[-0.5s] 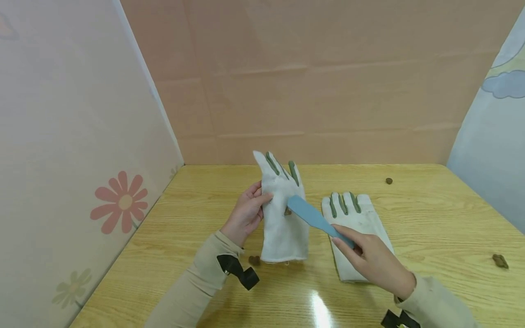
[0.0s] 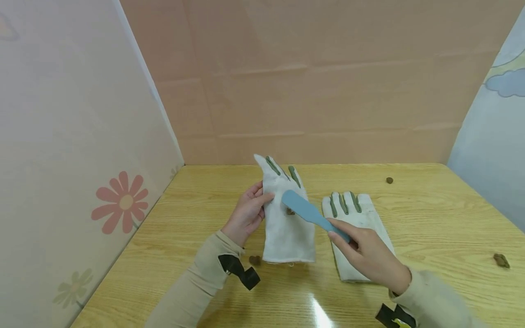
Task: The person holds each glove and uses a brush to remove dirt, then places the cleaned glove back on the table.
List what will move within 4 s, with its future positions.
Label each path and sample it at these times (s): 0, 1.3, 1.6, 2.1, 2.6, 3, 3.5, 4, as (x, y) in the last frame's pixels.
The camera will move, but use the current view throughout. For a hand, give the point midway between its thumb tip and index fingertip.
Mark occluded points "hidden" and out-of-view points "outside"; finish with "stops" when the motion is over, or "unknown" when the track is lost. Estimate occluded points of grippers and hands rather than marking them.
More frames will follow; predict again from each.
oblong brown dirt clump: (290, 212) (294, 214) (291, 214) (292, 211) (289, 212) (291, 213) (321, 233) hidden

